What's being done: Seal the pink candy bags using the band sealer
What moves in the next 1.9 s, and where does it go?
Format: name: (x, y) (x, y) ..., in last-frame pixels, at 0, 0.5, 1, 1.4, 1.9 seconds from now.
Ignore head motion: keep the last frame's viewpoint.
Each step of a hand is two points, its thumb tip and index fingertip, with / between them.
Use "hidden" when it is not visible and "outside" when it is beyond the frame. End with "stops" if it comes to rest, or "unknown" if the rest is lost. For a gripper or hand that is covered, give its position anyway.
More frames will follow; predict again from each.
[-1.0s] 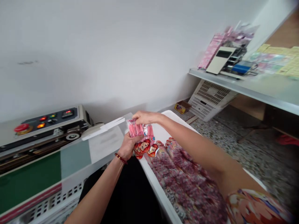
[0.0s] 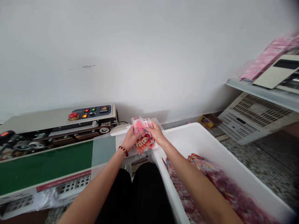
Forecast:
bunch of pink candy bags: (143, 134) (138, 139) (131, 141) stops
pink candy bag: hidden hidden hidden (114, 145) (87, 154)
left hand: (144, 131)/(140, 126) (131, 140)/(130, 134) (121, 142)/(124, 136) (113, 144)/(117, 137) (95, 146)/(99, 139)
right hand: (144, 127)/(145, 126) (140, 134)/(140, 124) (130, 135)/(129, 136) (127, 138)/(125, 135) (116, 143)/(113, 137)

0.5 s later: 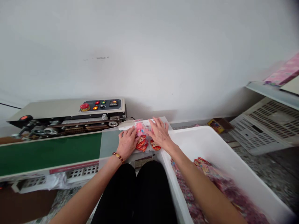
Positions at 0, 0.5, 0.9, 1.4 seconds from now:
bunch of pink candy bags: (145, 136) (139, 137) stops
pink candy bag: hidden hidden (122, 139) (96, 145)
left hand: (138, 137)/(138, 130) (128, 138)/(132, 132) (120, 138)/(125, 132) (103, 138)/(107, 132)
right hand: (148, 131)/(148, 121) (138, 132)/(137, 132) (135, 134)/(133, 131) (123, 138)/(121, 132)

